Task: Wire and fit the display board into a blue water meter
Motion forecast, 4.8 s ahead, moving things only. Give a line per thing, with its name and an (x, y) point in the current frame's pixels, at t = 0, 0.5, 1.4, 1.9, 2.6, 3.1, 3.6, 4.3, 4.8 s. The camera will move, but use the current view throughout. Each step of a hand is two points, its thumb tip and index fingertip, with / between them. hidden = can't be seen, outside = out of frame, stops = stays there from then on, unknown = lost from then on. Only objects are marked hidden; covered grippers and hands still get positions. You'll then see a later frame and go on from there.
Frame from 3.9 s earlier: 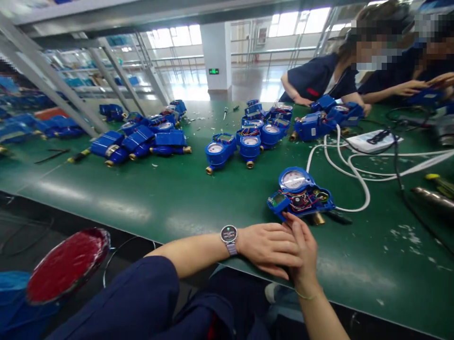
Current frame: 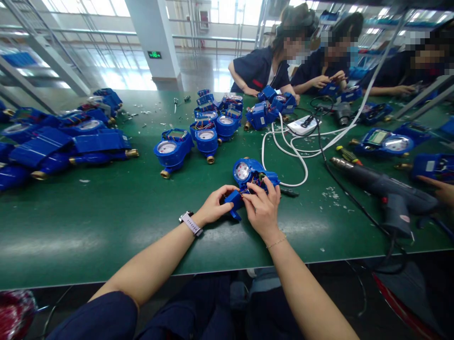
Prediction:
left hand: (234, 206)/(239, 191) (232, 199)/(239, 187) (240, 204)/(238, 185) (238, 203)/(237, 184) (237, 201)/(232, 178) unknown
right hand: (245, 198)/(242, 198) (250, 199)/(247, 201) (254, 201)/(249, 200) (254, 201)/(250, 200) (254, 201)/(249, 201) (234, 222)/(225, 218) (288, 244)/(285, 231) outside outside

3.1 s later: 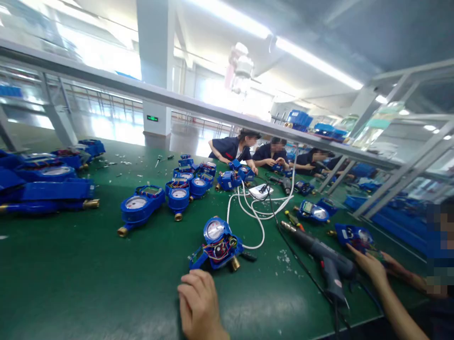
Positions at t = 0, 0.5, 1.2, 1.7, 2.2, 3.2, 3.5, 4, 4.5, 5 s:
right hand: (187, 293)/(178, 289) (227, 311)/(224, 296) (427, 269)/(391, 280) (416, 264)/(375, 274) (416, 261)/(370, 262) (281, 275)/(269, 266) (194, 300)/(183, 302) (197, 301)/(185, 304) (197, 300)/(185, 306) (193, 306)/(183, 308)

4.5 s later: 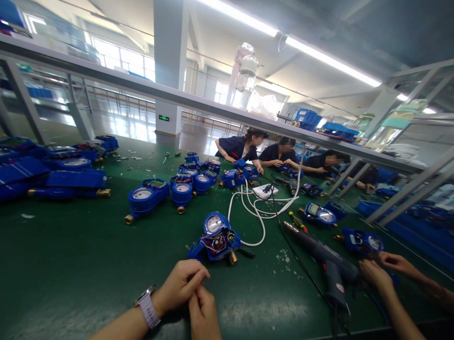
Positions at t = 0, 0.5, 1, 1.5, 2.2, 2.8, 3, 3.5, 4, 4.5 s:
left hand: (205, 271)/(207, 281) (200, 264)/(205, 271) (201, 265)/(204, 272) (196, 254)/(198, 238) (200, 254)/(191, 229) (201, 257)/(197, 233) stops
right hand: (191, 287)/(180, 291) (187, 292)/(178, 294) (186, 293)/(177, 292) (186, 292)/(178, 289) (184, 291)/(179, 287) (184, 293)/(178, 289) (184, 292)/(178, 289) (183, 292)/(178, 288) (183, 292)/(178, 288) (304, 302)/(307, 294)

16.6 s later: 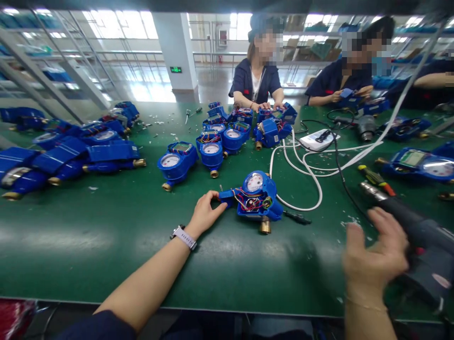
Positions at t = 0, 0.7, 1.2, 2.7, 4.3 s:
blue water meter with exposed wires: (258, 198) (260, 192) (258, 194) (260, 205) (262, 208)
display board in blue casing: (227, 197) (226, 196) (226, 195) (228, 216) (227, 214)
left hand: (225, 204)/(221, 198) (225, 204)/(225, 193) (221, 202)/(224, 191) (232, 220)/(232, 220) (236, 213)/(233, 213)

